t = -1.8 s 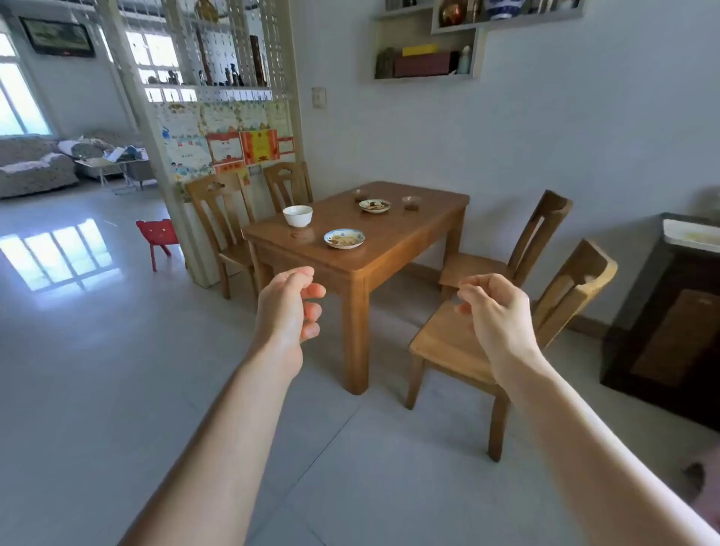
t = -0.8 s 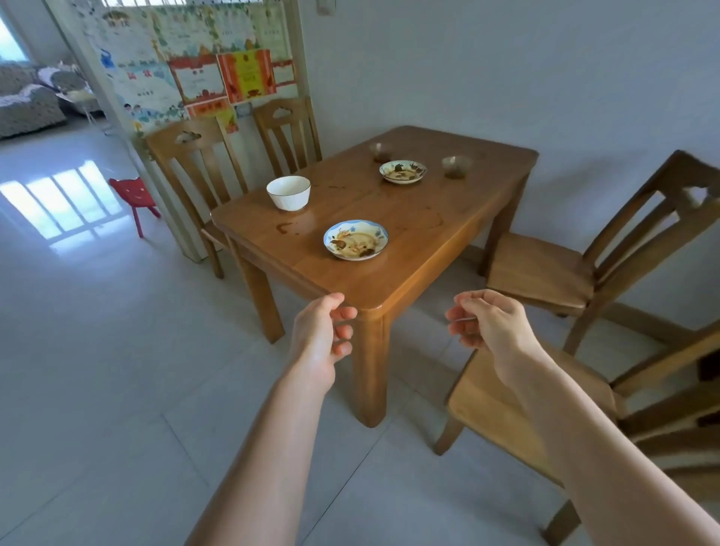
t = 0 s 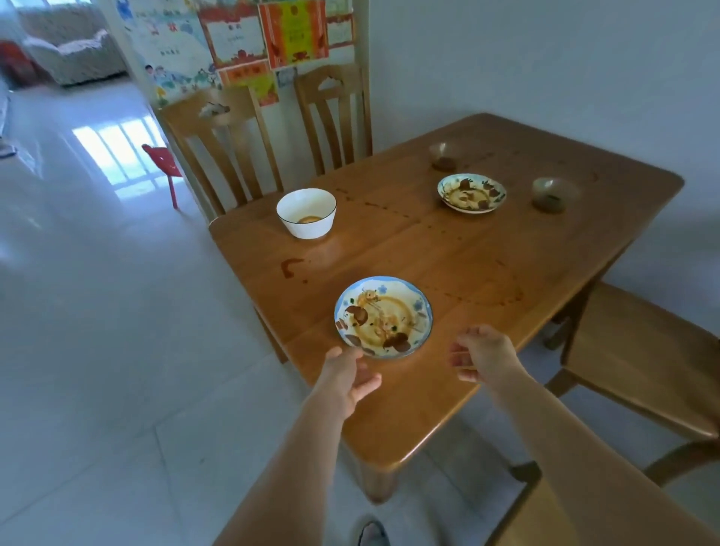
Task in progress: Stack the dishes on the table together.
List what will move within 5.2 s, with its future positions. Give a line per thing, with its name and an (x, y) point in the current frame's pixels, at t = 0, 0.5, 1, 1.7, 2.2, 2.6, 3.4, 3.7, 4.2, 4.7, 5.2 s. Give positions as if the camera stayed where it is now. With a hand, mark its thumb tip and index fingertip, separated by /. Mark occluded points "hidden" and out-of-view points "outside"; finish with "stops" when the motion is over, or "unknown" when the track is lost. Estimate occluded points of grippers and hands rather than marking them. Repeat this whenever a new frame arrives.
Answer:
blue-rimmed patterned plate: (382, 317) (386, 300) (414, 251) (415, 237) (420, 246) (429, 254) hidden hidden hidden hidden hidden
patterned plate with green leaves: (471, 193) (471, 193) (471, 193) (469, 193) (419, 216) (412, 237) (411, 250) (411, 250) (411, 250) (420, 259) (439, 252)
white bowl with dark rim: (307, 213) (307, 213) (307, 213) (307, 213) (307, 213) (307, 213) (307, 213) (306, 212) (379, 201) (403, 221) (428, 215)
left hand: (365, 354)/(355, 349) (361, 318)/(354, 310) (398, 265)/(382, 264) (398, 254)/(385, 247) (382, 232)/(385, 249) (378, 230)/(383, 250) (319, 210)/(308, 232) (317, 226)/(303, 230) (372, 218)/(364, 214) (390, 232)/(378, 234) (415, 230)/(405, 225)
right hand: (459, 340)/(456, 337) (464, 293)/(460, 288) (486, 238)/(484, 236) (487, 207)/(489, 207) (457, 205)/(447, 200) (451, 220)/(441, 219) (439, 213)/(444, 216) (440, 213)/(442, 216) (460, 202)/(462, 218) (445, 226)/(439, 230) (464, 224)/(458, 227)

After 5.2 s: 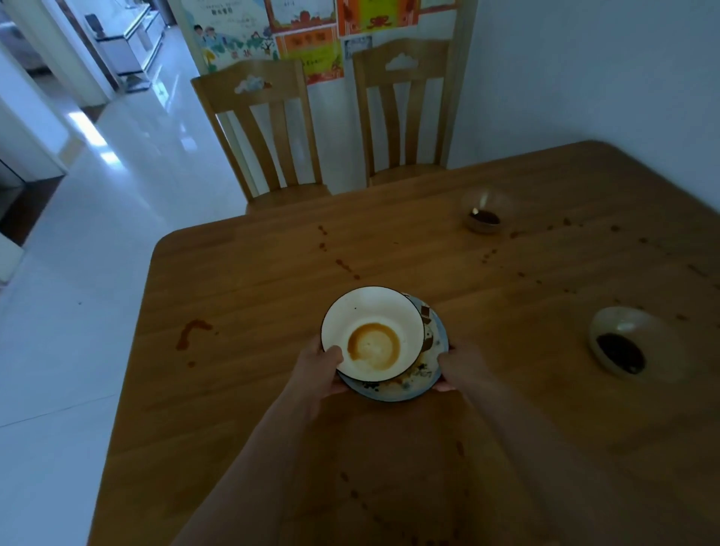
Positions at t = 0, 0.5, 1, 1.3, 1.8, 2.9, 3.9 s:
patterned plate with green leaves: (405, 366) (445, 361) stops
white bowl with dark rim: (372, 333) (420, 325) (427, 327) stops
small glass sauce bowl: (634, 343) (634, 343) (621, 338) (578, 317) (543, 281) (528, 276) (490, 276)
small glass sauce bowl with food bit: (486, 211) (486, 211) (486, 211) (486, 211) (486, 211) (443, 216) (422, 325)
left hand: (338, 354)/(339, 334) (392, 326)/(382, 323) (420, 285)/(404, 266) (435, 259)/(431, 252) (470, 225)/(458, 230) (427, 227)/(405, 213) (394, 313)/(390, 312)
right hand: (437, 355)/(433, 350) (548, 331)/(533, 346) (642, 380)/(639, 381) (601, 349)/(589, 351) (573, 289)/(571, 297) (556, 288)/(549, 302) (525, 291)/(519, 303)

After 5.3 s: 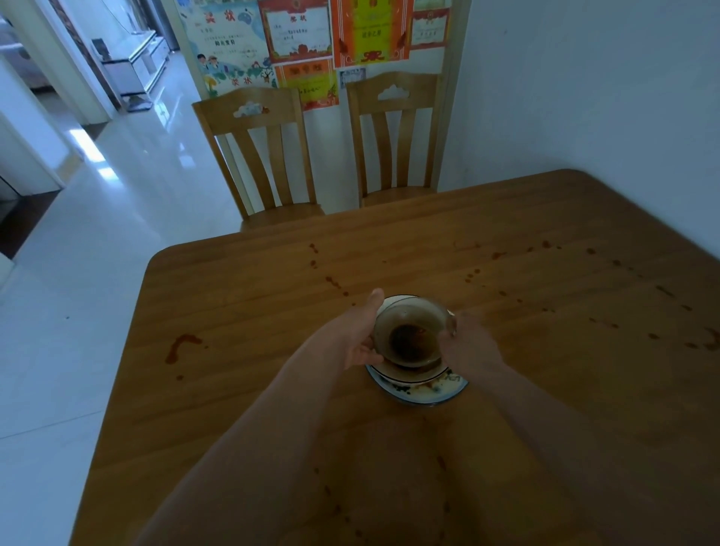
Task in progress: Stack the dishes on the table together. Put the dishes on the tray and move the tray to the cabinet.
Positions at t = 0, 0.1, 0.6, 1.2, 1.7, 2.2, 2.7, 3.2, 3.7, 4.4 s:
left hand: (384, 291)/(370, 326) (387, 293)/(373, 323) (385, 304)/(371, 323) (361, 295)/(366, 298) (237, 294)/(249, 287) (15, 315)/(44, 300) (44, 317)/(66, 305) (35, 369)/(65, 362) unknown
right hand: (444, 333)/(445, 330) (443, 334)/(445, 327) (440, 340)/(455, 319) (421, 285)/(422, 275) (351, 272)/(338, 271) (197, 303)/(181, 300) (233, 328)/(215, 325) outside/(180, 535) unknown

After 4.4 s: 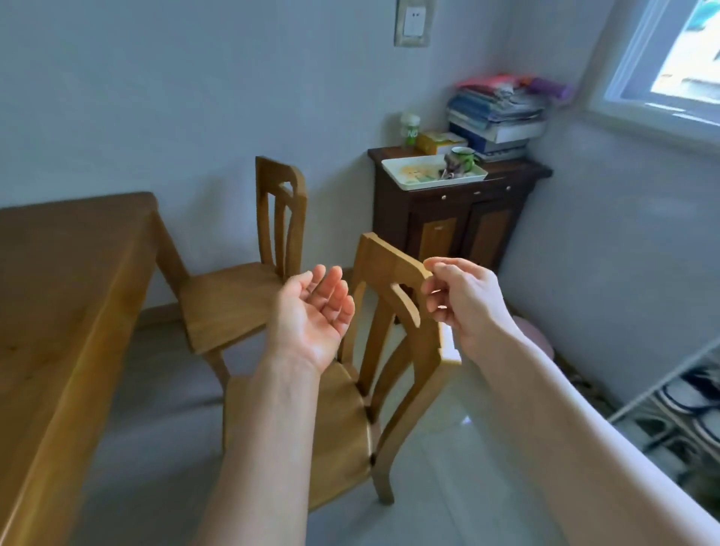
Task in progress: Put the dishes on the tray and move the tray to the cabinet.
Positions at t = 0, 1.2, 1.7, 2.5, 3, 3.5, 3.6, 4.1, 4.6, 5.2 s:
brownish-purple cloth: (453, 167) (453, 167) (453, 167) (438, 158) (442, 137) (483, 148) (481, 158) (487, 169) (487, 169) hidden
cream tray with bear picture: (432, 171) (432, 171) (432, 171) (432, 171) (432, 171) (432, 171) (432, 171) (435, 174) (416, 162) (376, 178)
green mug: (462, 159) (462, 159) (462, 159) (462, 159) (462, 159) (462, 159) (462, 159) (462, 159) (448, 143) (414, 141)
left hand: (315, 275)/(329, 268) (462, 173)/(468, 171) (459, 150)/(459, 154) (435, 146)/(441, 154) (437, 122)/(442, 127) (446, 143)/(449, 142) (441, 146)/(444, 145) (400, 173)/(392, 181) (381, 167)/(375, 169) (354, 183)/(342, 187)
right hand: (439, 266)/(422, 264) (489, 177)/(482, 176) (478, 158)/(471, 158) (438, 150)/(440, 148) (443, 127)/(437, 117) (487, 144)/(483, 138) (485, 152)/(484, 145) (475, 166)/(474, 167) (458, 154)/(462, 149) (411, 153)/(411, 155)

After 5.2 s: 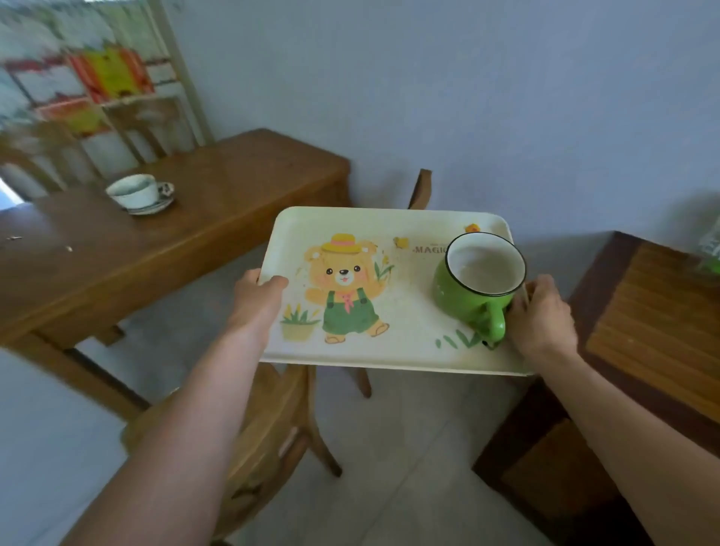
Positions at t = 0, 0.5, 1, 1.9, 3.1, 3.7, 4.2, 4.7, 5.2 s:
patterned plate with green leaves: (151, 205) (151, 205) (151, 205) (151, 205) (151, 205) (151, 205) (150, 206) (121, 202) (44, 209)
white bowl with dark rim: (134, 191) (134, 191) (134, 191) (134, 191) (134, 191) (134, 191) (138, 192) (108, 189) (28, 196)
small glass sauce bowl: (132, 185) (132, 185) (132, 185) (132, 185) (132, 185) (132, 185) (137, 190) (109, 188) (31, 195)
cream tray with bear picture: (393, 288) (32, 416) outside outside (49, 290) stops
green mug: (480, 279) (46, 397) outside outside (55, 260) stops
left hand: (281, 275)/(274, 269) outside outside outside outside (91, 205)/(96, 204) (119, 207)/(127, 206) (93, 203)/(93, 199) (2, 215)/(0, 207)
right hand: (519, 294)/(525, 297) (179, 367)/(194, 365) (35, 389)/(57, 380) (27, 289)/(33, 289) (86, 248)/(87, 252) (144, 205)/(163, 201) (163, 204)/(163, 205) (139, 200)/(134, 200) (68, 208)/(69, 210)

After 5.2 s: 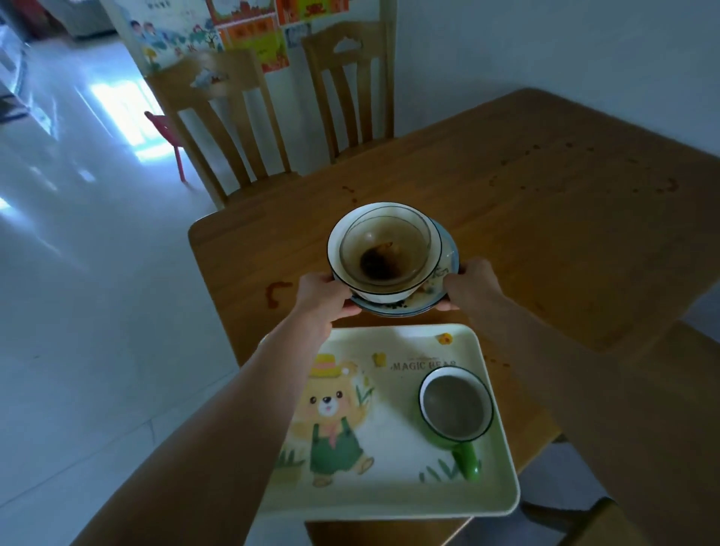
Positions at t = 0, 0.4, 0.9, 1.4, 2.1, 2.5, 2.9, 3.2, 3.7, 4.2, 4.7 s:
patterned plate with green leaves: (407, 281) (344, 361) (340, 412) (344, 420) (345, 422) (346, 416) (343, 421) (335, 444) outside outside hidden
white bowl with dark rim: (385, 252) (319, 328) (313, 383) (321, 391) (320, 390) (320, 387) (312, 395) (303, 413) (320, 489) outside hidden
small glass sauce bowl: (385, 249) (320, 323) (317, 376) (325, 383) (321, 387) (321, 385) (314, 391) (306, 408) (323, 485) outside hidden
cream tray with bear picture: (377, 420) (377, 420) (377, 420) (377, 420) (377, 420) (378, 411) (374, 417) (373, 435) (396, 540) outside hidden
green mug: (454, 412) (454, 412) (454, 412) (454, 412) (454, 412) (454, 408) (448, 409) (449, 428) outside outside hidden
left hand: (351, 293)/(357, 282) (280, 380)/(287, 367) (276, 437)/(282, 420) (281, 444)/(286, 421) (224, 431)/(233, 407) (244, 399)/(243, 412) (252, 408)/(262, 407) (250, 439)/(254, 452) (231, 511)/(236, 519) outside unknown
right hand: (449, 284)/(442, 284) (391, 355)/(389, 352) (384, 414)/(382, 405) (390, 431)/(386, 418) (489, 390)/(481, 364) (504, 417)/(500, 423) (495, 416)/(491, 428) (499, 422)/(488, 439) outside unknown

